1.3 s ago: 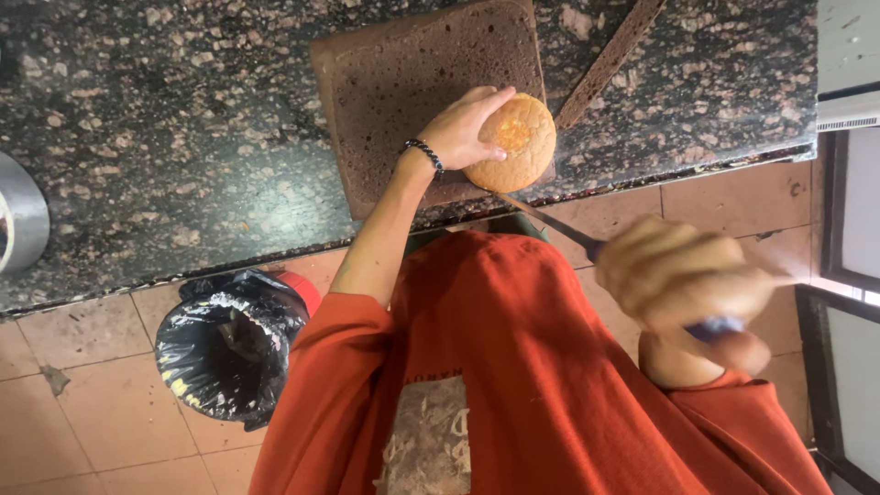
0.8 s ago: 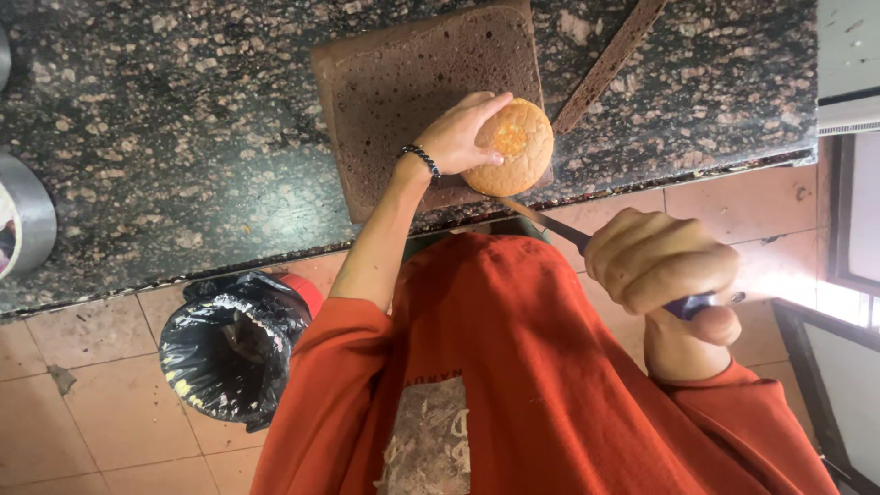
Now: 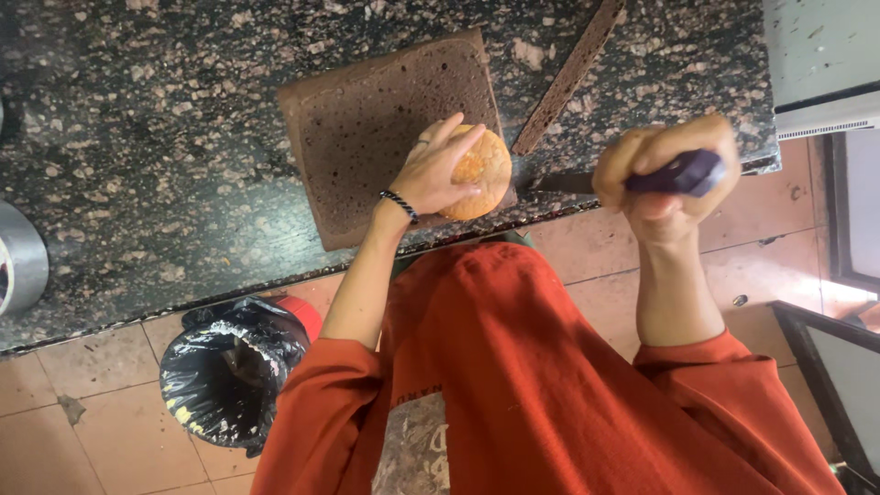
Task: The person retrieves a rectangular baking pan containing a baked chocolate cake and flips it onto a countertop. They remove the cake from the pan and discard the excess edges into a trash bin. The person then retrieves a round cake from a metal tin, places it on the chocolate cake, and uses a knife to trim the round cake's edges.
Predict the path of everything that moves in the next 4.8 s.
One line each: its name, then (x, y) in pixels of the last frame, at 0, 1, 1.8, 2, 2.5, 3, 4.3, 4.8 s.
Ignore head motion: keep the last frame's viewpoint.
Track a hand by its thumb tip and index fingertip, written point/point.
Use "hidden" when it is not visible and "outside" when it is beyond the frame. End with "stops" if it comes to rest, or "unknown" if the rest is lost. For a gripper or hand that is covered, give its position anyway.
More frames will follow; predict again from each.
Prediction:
long knife with purple handle: (594, 183) (556, 159) (556, 186) (553, 190) (548, 205) (552, 220) (549, 261) (562, 266)
right hand: (676, 207)/(647, 163) (668, 185)/(608, 154) (644, 231)/(601, 187) (640, 242)/(602, 196) (610, 272)/(583, 218) (590, 299)/(583, 236) (549, 320)/(570, 266) (571, 321)/(591, 276)

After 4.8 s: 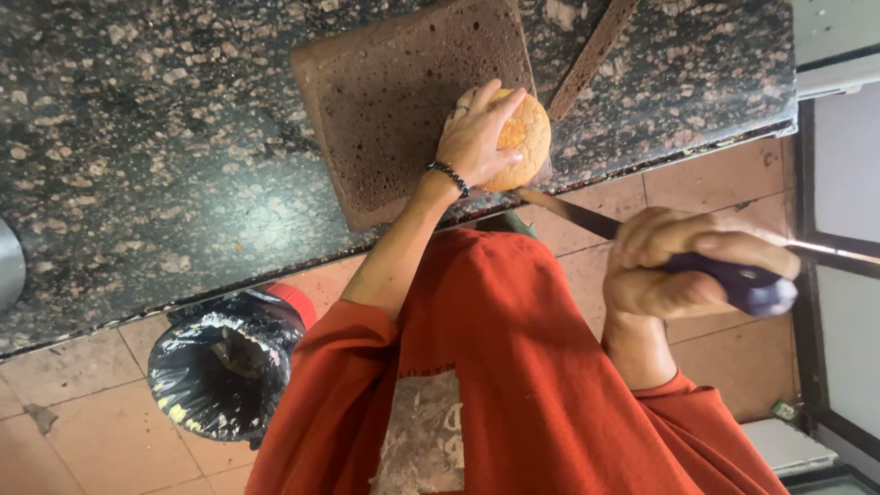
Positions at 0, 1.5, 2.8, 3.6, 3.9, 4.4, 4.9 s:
round yellow sponge cake: (510, 139) (349, 139) (418, 123) (438, 97) (468, 48) (486, 31) (478, 51)
long knife with purple handle: (619, 231) (653, 44) stops
round chocolate cake layer: hidden hidden hidden (609, 111) (745, 60) (737, 57) (737, 57)
left hand: (517, 160)/(520, 87) (301, 158)/(317, 118) (381, 129)/(381, 85) (404, 112)/(417, 76) (485, 55)/(443, 9) (472, 116)/(426, 91) (368, 199)/(359, 189)
right hand: (702, 282)/(706, 236) (544, 177)/(559, 139) (591, 116)/(588, 102) (647, 118)/(656, 71) (767, 76)/(811, 40) (589, 19)/outside outside

